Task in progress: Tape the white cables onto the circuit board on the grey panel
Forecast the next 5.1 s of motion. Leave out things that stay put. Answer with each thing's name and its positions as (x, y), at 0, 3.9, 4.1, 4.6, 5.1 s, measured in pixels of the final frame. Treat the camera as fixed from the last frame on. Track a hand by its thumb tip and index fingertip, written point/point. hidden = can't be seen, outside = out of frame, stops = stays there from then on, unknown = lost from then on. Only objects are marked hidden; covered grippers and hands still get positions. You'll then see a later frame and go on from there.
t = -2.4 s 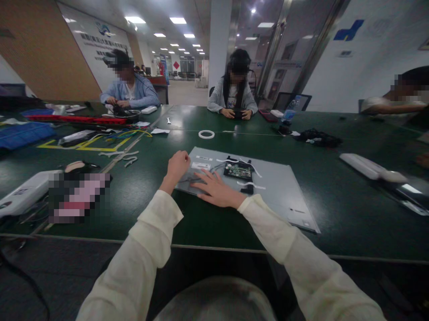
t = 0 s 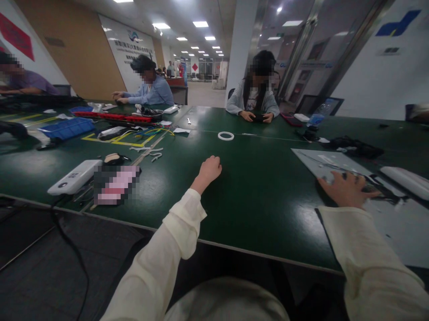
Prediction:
grey metal panel: (365, 201) (382, 200) stops
circuit board in black bracket: (355, 181) hidden (267, 180) (237, 177) (237, 176)
white tape strip: (258, 161) (258, 161) (258, 161) (241, 160) (225, 160)
left hand: (220, 166)/(219, 167) (222, 162)/(222, 163) (224, 157)/(226, 155) (231, 162)/(233, 160) (223, 154)/(224, 154)

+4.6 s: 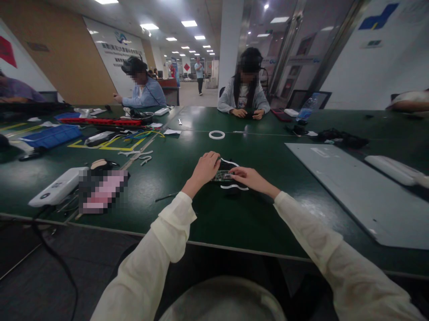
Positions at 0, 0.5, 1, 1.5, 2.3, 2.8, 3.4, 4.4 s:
grey metal panel: (357, 188) (357, 188) (357, 188) (357, 188) (352, 190) (341, 191) (338, 191) (304, 188)
circuit board in black bracket: (223, 176) (224, 174) (217, 173) (213, 175) stops
white tape strip: (235, 156) (213, 159) (211, 157) (205, 160) (196, 165) (196, 165) (196, 165) hidden
left hand: (219, 161)/(221, 158) (211, 153)/(213, 153) (210, 156)/(210, 155) (206, 163)/(203, 157) (223, 180)/(224, 172) (219, 182)/(221, 172) stops
right hand: (233, 178)/(229, 174) (237, 178)/(232, 173) (235, 179)/(230, 174) (289, 163)/(296, 155) (282, 166)/(290, 161) (284, 164)/(282, 161) (273, 168)/(282, 167) (258, 171)/(263, 166)

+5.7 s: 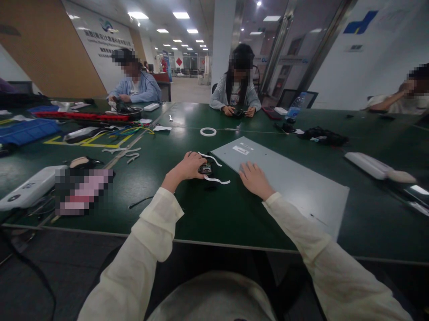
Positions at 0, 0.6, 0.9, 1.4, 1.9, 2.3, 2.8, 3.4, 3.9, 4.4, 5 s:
grey metal panel: (285, 183) (285, 183) (285, 183) (285, 183) (268, 185) (251, 192) (240, 195) (239, 194) (233, 191) (228, 188) (228, 188)
circuit board in black bracket: (202, 168) (204, 167) (204, 167) (202, 164) (208, 157) (224, 159) (234, 180) (235, 181) (230, 178) stops
white tape strip: (217, 180) (215, 179) (219, 174) (240, 161) (224, 180) (203, 198) (206, 214) (202, 214) (200, 210) (251, 154) (253, 160)
white tape strip: (184, 161) (184, 161) (184, 161) (184, 161) (184, 161) (184, 161) (184, 161) (184, 161) (179, 157) (192, 138) (216, 154)
left hand: (205, 177)/(207, 165) (207, 174)/(209, 163) (207, 175)/(209, 163) (206, 173)/(207, 160) (212, 167)/(214, 151) (229, 168)/(230, 153) (240, 191)/(239, 177) (228, 172)/(227, 159) (174, 160)/(174, 160) (188, 144)/(191, 145) (211, 160)/(213, 164)
right hand: (241, 173)/(242, 165) (223, 184)/(220, 179) (223, 183)/(222, 183) (241, 168)/(240, 166) (223, 187)/(221, 174) (213, 211)/(203, 194) (217, 230)/(203, 215) (218, 232)/(203, 215) (215, 227)/(200, 208) (244, 168)/(247, 164) (246, 169)/(252, 164)

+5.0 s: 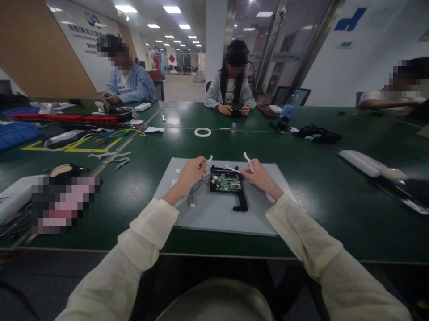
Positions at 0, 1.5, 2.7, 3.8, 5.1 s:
white tape strip: (249, 162) (234, 152) (222, 160) (239, 152) (258, 149)
white tape strip: (209, 160) (215, 168) (209, 172) (204, 180) (202, 179)
left hand: (205, 164)/(207, 168) (211, 161)/(211, 167) (207, 163)/(204, 165) (207, 177)/(205, 176) (207, 183)/(204, 179)
right hand: (242, 172)/(248, 167) (224, 165)/(231, 157) (215, 177)/(219, 167) (231, 165)/(234, 157) (249, 160)/(254, 154)

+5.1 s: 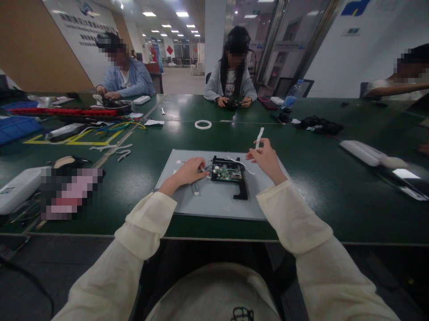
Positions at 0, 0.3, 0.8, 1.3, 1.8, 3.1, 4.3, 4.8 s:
white tape strip: (259, 138) (256, 140) (245, 172) (244, 186) (243, 188) (243, 188) (236, 183) (236, 183)
left hand: (208, 173)/(205, 169) (209, 178)/(204, 165) (217, 159)/(218, 159) (240, 183)/(236, 189) (238, 186)/(235, 184) (233, 187)/(232, 183) (223, 161)/(226, 159) (229, 160)/(229, 159)
right hand: (249, 149)/(255, 143) (250, 148)/(252, 147) (252, 172)/(254, 182) (246, 184)/(246, 186) (247, 185)/(246, 181) (257, 184)/(254, 179) (249, 163)/(250, 155) (243, 159)/(238, 157)

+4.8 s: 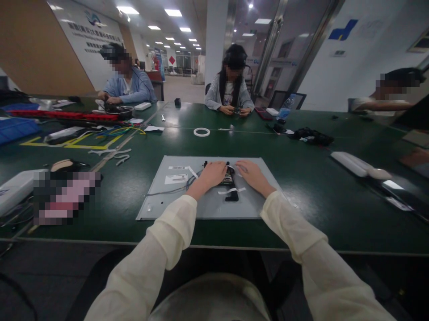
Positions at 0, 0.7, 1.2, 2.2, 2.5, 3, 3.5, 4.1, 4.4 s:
left hand: (226, 168)/(226, 166) (226, 169)/(226, 168) (224, 170)/(223, 165) (224, 171)/(220, 157) (225, 171)/(224, 164) (225, 171)/(224, 168) stops

